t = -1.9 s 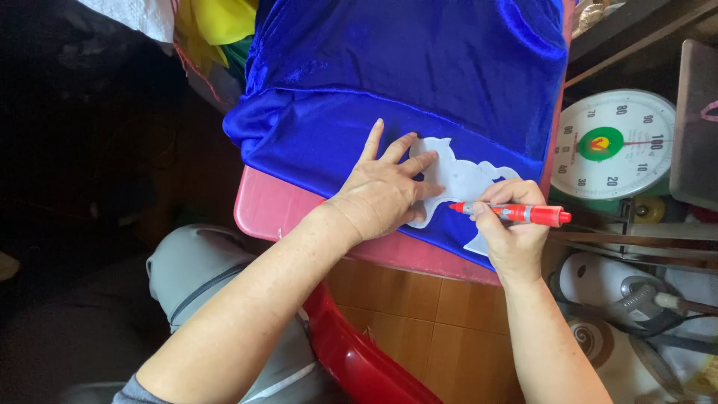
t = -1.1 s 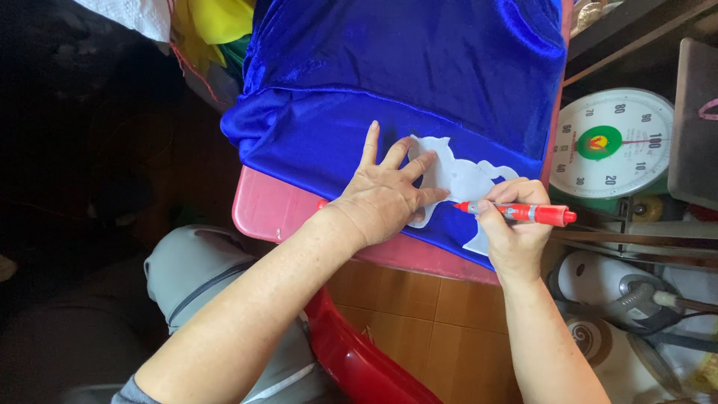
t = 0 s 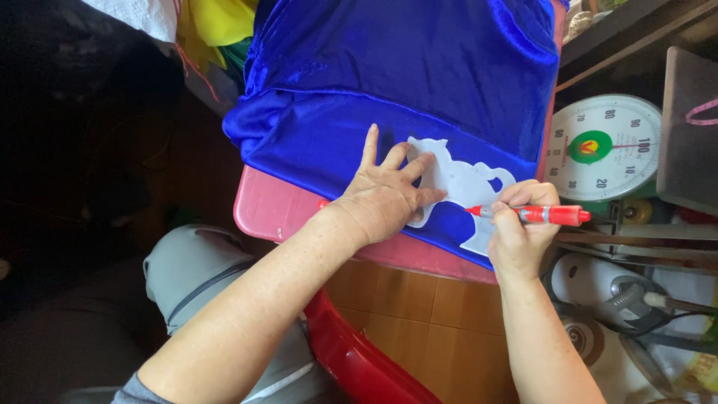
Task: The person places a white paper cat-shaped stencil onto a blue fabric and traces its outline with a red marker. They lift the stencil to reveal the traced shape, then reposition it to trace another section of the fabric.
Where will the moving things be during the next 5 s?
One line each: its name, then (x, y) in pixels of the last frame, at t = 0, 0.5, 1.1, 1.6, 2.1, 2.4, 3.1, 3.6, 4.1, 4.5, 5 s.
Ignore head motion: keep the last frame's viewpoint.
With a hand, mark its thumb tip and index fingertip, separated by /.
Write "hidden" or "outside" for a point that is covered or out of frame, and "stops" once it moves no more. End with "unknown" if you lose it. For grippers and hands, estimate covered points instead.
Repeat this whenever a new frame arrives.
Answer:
red marker: (528, 213) (522, 216) (524, 217) (530, 220) (532, 220) (534, 221) (530, 223) (526, 226) (524, 226) (523, 229) (548, 235)
right hand: (495, 201)/(520, 204) (487, 204)/(510, 205) (489, 204)/(513, 207) (492, 208)/(517, 211) (496, 209)/(520, 213) (499, 212)/(524, 213) (495, 215)/(518, 215) (490, 221)/(512, 221) (488, 220)/(508, 222) (486, 225)/(506, 224) (518, 218)/(541, 223)

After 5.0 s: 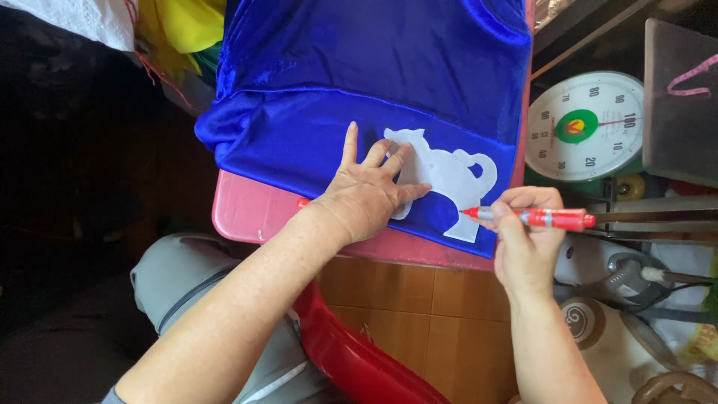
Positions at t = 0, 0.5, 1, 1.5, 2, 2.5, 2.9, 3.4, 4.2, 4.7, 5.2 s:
red marker: (527, 217) (515, 238) (510, 237) (507, 224) (512, 233) (528, 225) (514, 228) (510, 228) (514, 232) (508, 237) (505, 239)
left hand: (396, 209)/(423, 189) (396, 208)/(421, 189) (397, 208)/(422, 189) (396, 209)/(423, 189) (396, 208)/(422, 189) (382, 205)/(426, 189) (396, 201)/(417, 200) (421, 202)/(454, 200) (436, 233)/(456, 198) (430, 214)/(455, 198) (431, 215)/(456, 199)
right hand: (496, 201)/(520, 205) (479, 217)/(502, 224) (471, 218)/(496, 226) (473, 209)/(497, 213) (479, 212)/(503, 222) (500, 208)/(521, 212) (481, 209)/(503, 217) (477, 211)/(499, 218) (477, 212)/(499, 222) (468, 221)/(492, 229) (464, 227)/(488, 232)

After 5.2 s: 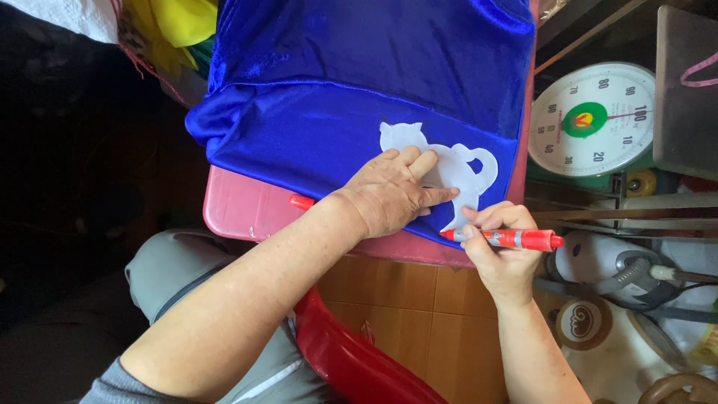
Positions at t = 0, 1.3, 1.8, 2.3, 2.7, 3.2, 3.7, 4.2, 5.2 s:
red marker: (503, 238) (525, 249) (535, 252) (537, 252) (563, 260) (530, 262) (556, 262) (564, 160) (529, 153)
left hand: (427, 212)/(453, 196) (443, 225)/(453, 194) (447, 227)/(449, 191) (447, 227)/(452, 190) (448, 225)/(459, 193) (451, 229)/(458, 194) (451, 231)/(459, 192) (452, 231)/(460, 192) (454, 235)/(467, 184)
right hand: (460, 225)/(485, 230) (481, 232)/(506, 238) (497, 233)/(519, 243) (499, 229)/(523, 240) (533, 239)/(552, 248) (491, 243)/(516, 250) (520, 232)/(544, 247) (551, 151)/(560, 129) (509, 149)/(523, 130)

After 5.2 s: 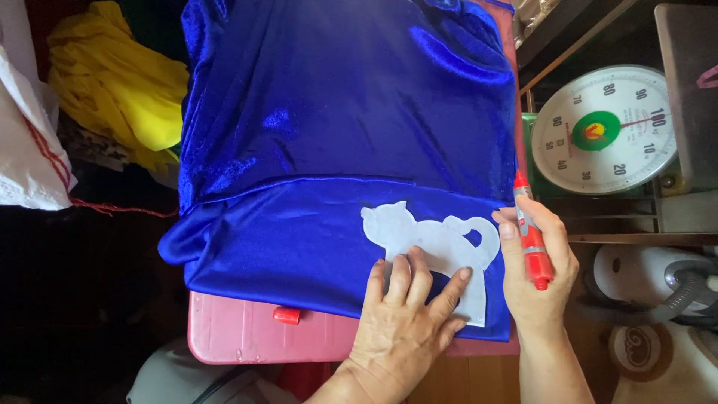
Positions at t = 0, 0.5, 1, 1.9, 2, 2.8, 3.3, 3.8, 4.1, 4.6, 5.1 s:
red marker: (530, 230) (526, 231) (535, 234) (530, 246) (531, 251) (553, 240) (526, 245) (524, 235) (554, 216) (540, 227) (535, 235)
right hand: (506, 226)/(518, 203) (501, 227)/(514, 207) (513, 229)/(527, 210) (497, 242)/(521, 224) (498, 243)/(523, 232) (535, 245)/(546, 216) (488, 256)/(514, 230) (493, 250)/(514, 219) (530, 221)/(557, 192) (499, 235)/(535, 207) (500, 237)/(525, 216)

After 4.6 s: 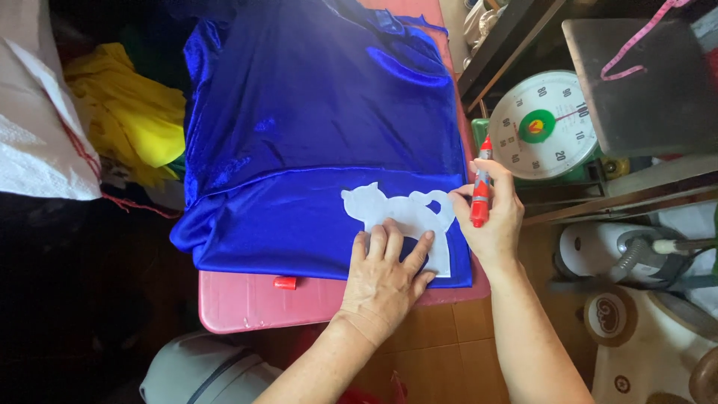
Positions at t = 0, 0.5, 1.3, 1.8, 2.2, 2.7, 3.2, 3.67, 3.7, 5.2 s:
red marker: (482, 183) (479, 189) (477, 190) (516, 258) (483, 399) (447, 389) outside outside outside (531, 212)
white paper cat stencil: (401, 214) (401, 214) (401, 214) (411, 225) (376, 372) (357, 393) (331, 383) (268, 394) (263, 396) (278, 336)
left hand: (433, 273)/(430, 231) (435, 273)/(432, 229) (435, 272)/(431, 228) (411, 283)/(403, 247) (383, 398)/(338, 305) (342, 394)/(331, 341) outside/(285, 367) outside outside (242, 373)/(233, 335)
right hand: (454, 196)/(475, 167) (455, 197)/(469, 174) (451, 197)/(466, 175) (471, 255)/(504, 244) (466, 401)/outside outside/(422, 389) outside outside outside (506, 213)/(521, 198)

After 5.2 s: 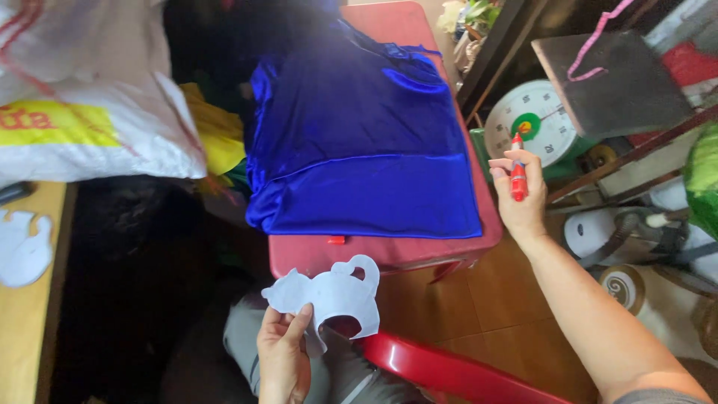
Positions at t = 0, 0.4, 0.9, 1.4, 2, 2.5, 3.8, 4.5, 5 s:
red marker: (517, 167) (507, 147) (495, 149) (489, 143) (487, 144) (508, 148) (503, 150) (495, 151) (494, 148)
white paper cat stencil: (326, 297) (354, 279) (369, 268) (372, 271) (383, 262) (427, 185) (422, 185) (430, 180) (461, 188)
left hand: (308, 308)/(296, 285) (338, 283)/(324, 261) (356, 266)/(344, 247) (358, 266)/(345, 246) (369, 255)/(359, 241) (409, 184)/(401, 178) (404, 186)/(370, 158) (414, 190)/(415, 156) (466, 205)/(468, 198)
right hand: (499, 171)/(508, 158) (476, 155)/(500, 136) (471, 155)/(487, 139) (454, 166)/(485, 134) (453, 169)/(483, 135) (489, 145)/(504, 135) (477, 157)/(501, 138) (461, 166)/(496, 138) (460, 159)/(491, 138)

